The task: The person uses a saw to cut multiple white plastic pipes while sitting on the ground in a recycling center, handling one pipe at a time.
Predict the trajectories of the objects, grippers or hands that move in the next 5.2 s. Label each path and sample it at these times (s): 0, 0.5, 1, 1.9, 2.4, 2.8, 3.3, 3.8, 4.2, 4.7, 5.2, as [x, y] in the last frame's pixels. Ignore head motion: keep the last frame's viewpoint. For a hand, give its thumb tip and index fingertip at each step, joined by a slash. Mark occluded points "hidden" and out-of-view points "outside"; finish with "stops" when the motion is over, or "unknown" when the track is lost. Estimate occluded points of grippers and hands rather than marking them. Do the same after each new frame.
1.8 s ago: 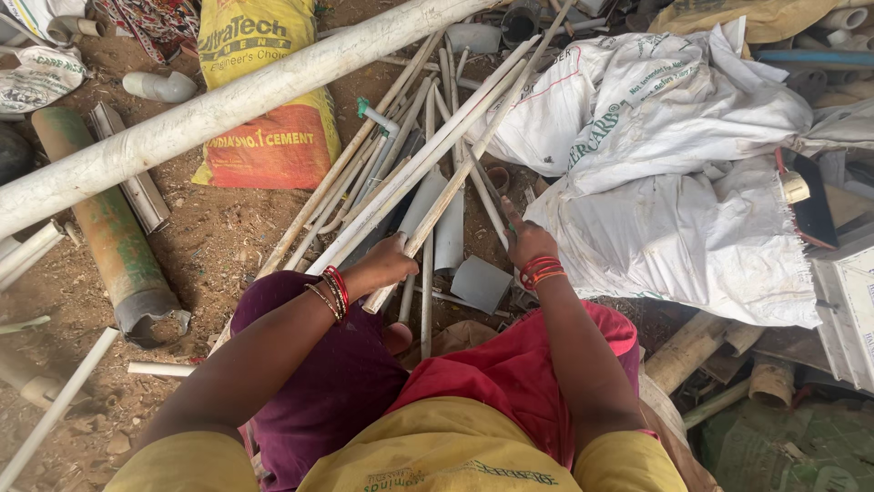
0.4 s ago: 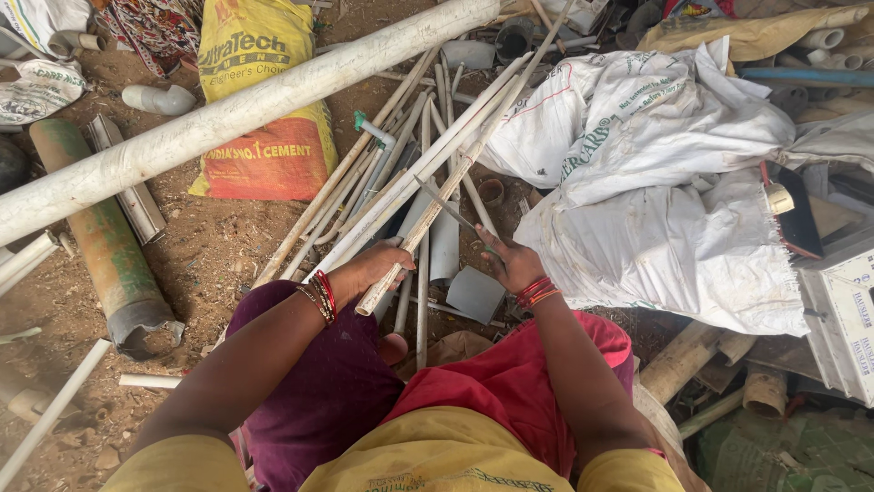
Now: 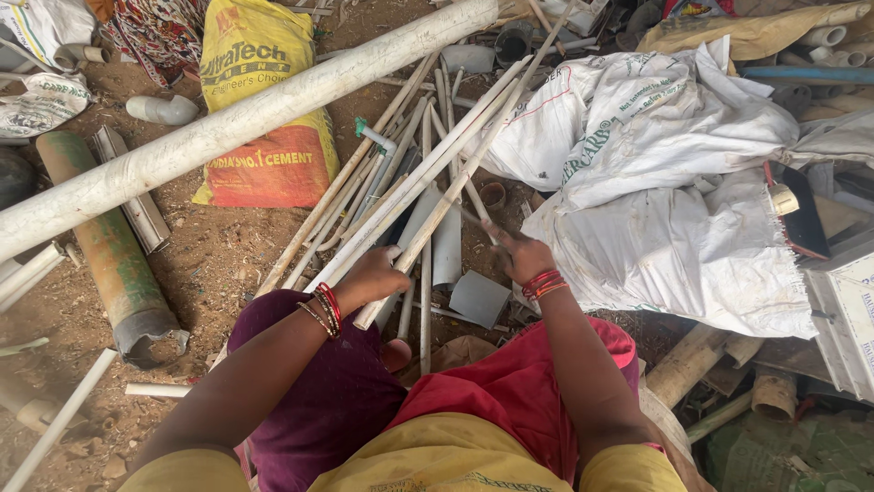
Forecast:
long dirty white plastic pipe with red mark: [468, 169] [471, 165] [463, 155] [463, 149] [447, 169] [381, 214] [326, 275] [206, 338] [214, 344] [198, 346] [244, 326]
green-handled saw knife: [475, 221] [461, 229] [477, 216] [429, 242] [467, 210] [411, 239] [498, 195] [322, 181] [303, 206] [288, 210] [300, 217]
left hand: [401, 287]/[394, 253] [409, 279]/[405, 255] [412, 254]/[409, 264] [401, 240]/[411, 245] [336, 302]/[352, 274] outside/[153, 373] outside outside outside/[74, 474] outside/[27, 449] [261, 386]/[224, 367]
right hand: [496, 252]/[485, 221] [481, 261]/[476, 229] [487, 251]/[482, 217] [464, 272]/[459, 241] [472, 256]/[474, 221] [434, 277]/[434, 234] [459, 246]/[473, 228] [339, 244]/[340, 222] [330, 263]/[332, 238] [320, 269]/[324, 240] [325, 272]/[333, 236]

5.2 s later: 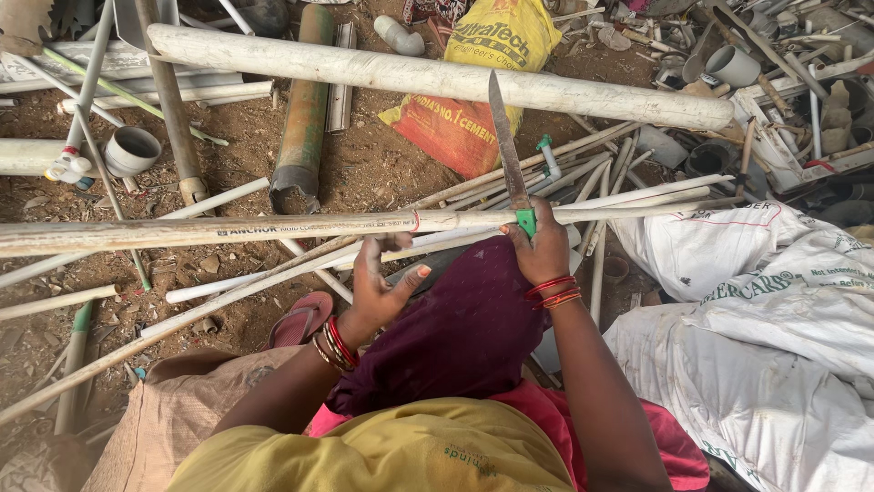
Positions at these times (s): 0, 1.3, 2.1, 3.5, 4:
long dirty white plastic pipe with red mark: [414, 220] [424, 237] [416, 241] [421, 241] [429, 249]
green-handled saw knife: [512, 169] [489, 188] [473, 202] [481, 189] [489, 187]
left hand: [424, 268]/[404, 237] [408, 249]/[415, 245] [409, 244]/[410, 240] [417, 255]/[418, 251] [416, 267]/[421, 255]
right hand: [500, 222]/[522, 200] [501, 238]/[518, 211] [499, 242]/[506, 214] [493, 243]/[513, 208] [499, 248]/[510, 219]

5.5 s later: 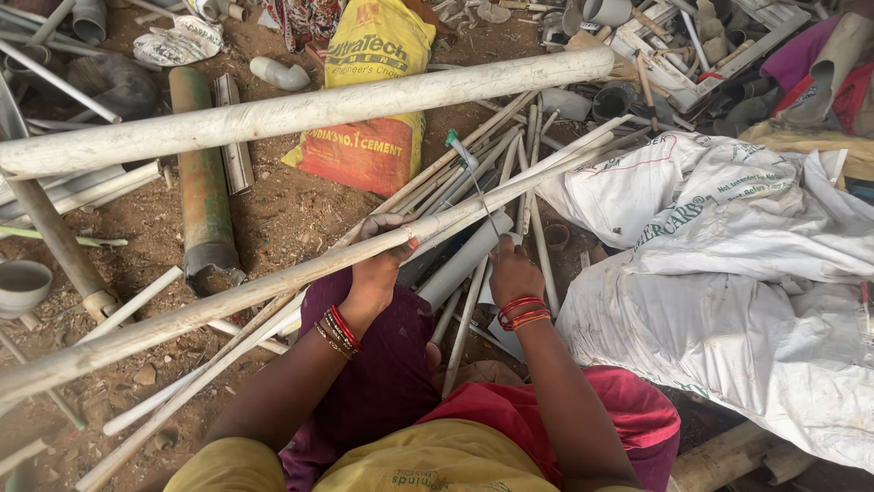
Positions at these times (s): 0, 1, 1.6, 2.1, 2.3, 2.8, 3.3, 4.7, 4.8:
long dirty white plastic pipe with red mark: [410, 234] [443, 227] [439, 238] [446, 232] [444, 225] [441, 222] [443, 226] stops
green-handled saw knife: [489, 219] hidden [504, 251] [487, 248] [484, 248] [477, 248] [518, 225] [470, 235] [479, 236]
left hand: [415, 243]/[404, 226] [447, 245]/[437, 227] [441, 247]/[442, 243] [447, 251]/[444, 234] [444, 238]/[436, 216] [442, 234]/[433, 224] [445, 243]/[436, 235] [446, 236]/[432, 220] [449, 242]/[433, 224]
right hand: [489, 253]/[504, 238] [494, 276]/[505, 267] [511, 274]/[522, 265] [504, 280]/[516, 270] [504, 279]/[516, 271] [491, 277]/[502, 269] [516, 264]/[529, 259] [484, 291]/[492, 251] [491, 289]/[497, 248]

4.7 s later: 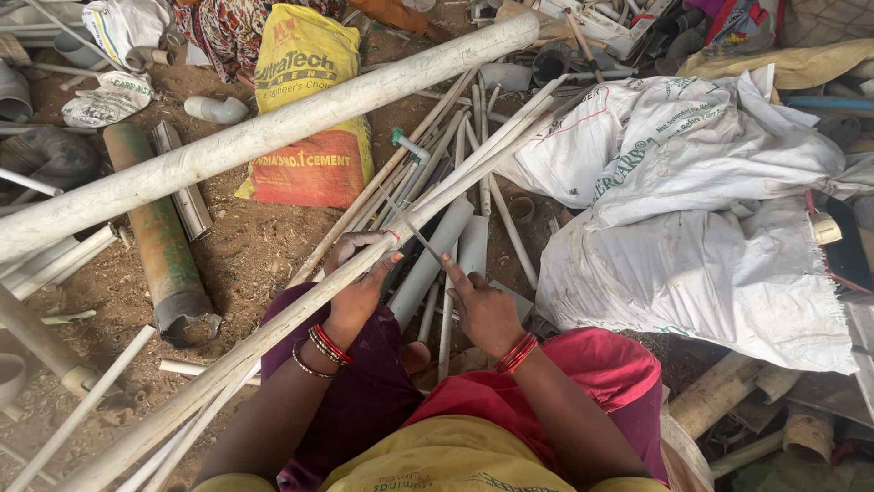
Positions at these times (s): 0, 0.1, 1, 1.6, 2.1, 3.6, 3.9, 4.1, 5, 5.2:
long dirty white plastic pipe with red mark: [393, 238] [394, 243] [411, 243] [409, 243] [408, 242] [406, 249] [410, 247] [415, 249] [412, 244] [418, 250]
green-handled saw knife: [426, 243] [435, 243] [732, 268] [424, 246] [426, 250] [727, 417] [644, 370] [596, 343] [426, 247] [448, 227]
left hand: [395, 253]/[379, 240] [400, 258]/[379, 243] [412, 260]/[397, 249] [413, 259]/[401, 243] [410, 260]/[399, 244] [411, 264]/[399, 248] [417, 261]/[408, 246] stops
right hand: [451, 297]/[450, 256] [458, 293]/[454, 252] [626, 346]/[683, 290] [457, 301]/[448, 256] [459, 302]/[445, 260] [756, 358]/[793, 352] [839, 436]/[856, 428] [759, 375]/[762, 363] [453, 301]/[447, 259] [463, 288]/[457, 246]

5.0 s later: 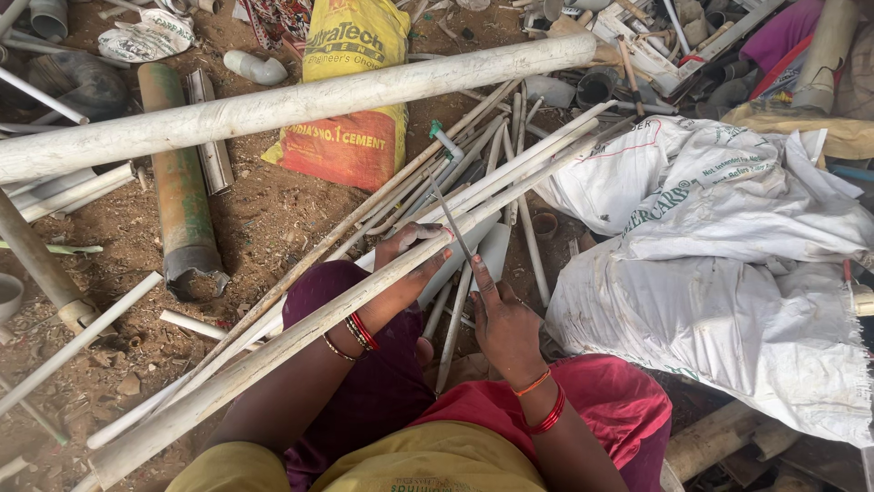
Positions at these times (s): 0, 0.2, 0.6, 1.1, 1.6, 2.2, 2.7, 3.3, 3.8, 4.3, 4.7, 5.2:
long dirty white plastic pipe with red mark: [449, 234] [455, 240] [454, 239] [456, 238] [454, 241] [432, 220] [436, 224] [438, 224] [438, 218] [439, 215] [426, 212] [431, 215]
green-handled saw knife: [460, 239] [487, 223] [466, 240] [465, 234] [479, 230] [447, 202] [449, 201] [460, 204] [445, 200] [450, 196] [428, 197] [447, 196]
left hand: [450, 252]/[442, 235] [451, 258]/[445, 241] [448, 255]/[444, 239] [452, 253]/[446, 235] [452, 257]/[445, 240] [432, 226]/[423, 219] [438, 233]/[430, 221] [438, 234]/[429, 222] [436, 230]/[429, 220] [435, 227]/[428, 217] [427, 220]/[417, 212] [429, 224]/[421, 212]
right hand: [477, 297]/[481, 255] [490, 286]/[494, 244] [482, 291]/[483, 248] [481, 292]/[488, 250] [495, 266]/[499, 233] [467, 229]/[465, 197] [469, 219]/[466, 192] [474, 231]/[474, 202] [465, 226]/[463, 196] [466, 221]/[464, 191] [450, 222]/[452, 189] [480, 245]/[464, 203]

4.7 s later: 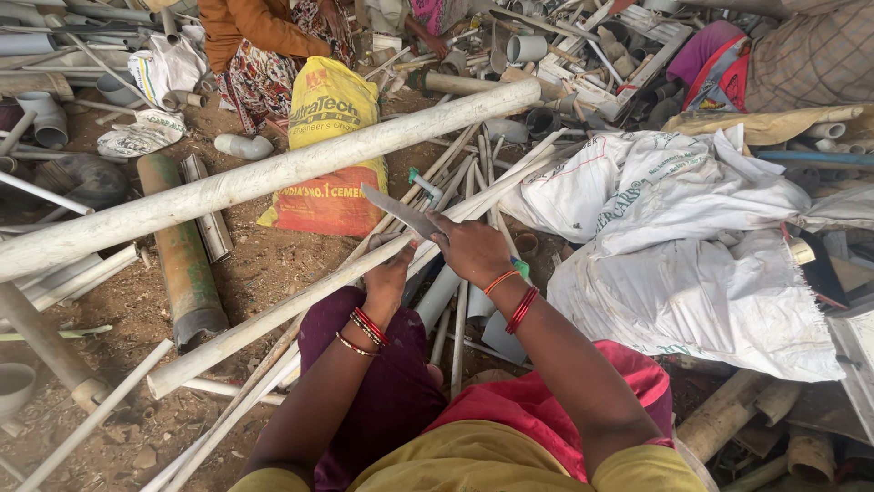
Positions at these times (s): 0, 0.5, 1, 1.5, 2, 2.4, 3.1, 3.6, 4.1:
green-handled saw knife: [415, 220] [432, 218] [437, 220] [440, 222] [424, 230] [430, 218] [414, 227] [424, 237] [435, 228]
left hand: [417, 242]/[407, 236] [419, 244]/[410, 235] [420, 249]/[412, 238] [417, 249]/[408, 239] [414, 241]/[404, 238] [408, 242]/[398, 237] [404, 239]/[399, 235] [399, 236]/[389, 236] [403, 239]/[393, 229]
right hand: [437, 238]/[435, 210] [467, 257]/[447, 222] [469, 258]/[446, 226] [469, 266]/[448, 231] [458, 271]/[435, 232] [461, 260]/[441, 221] [458, 272]/[438, 234] [462, 276]/[442, 237] [464, 277]/[446, 234]

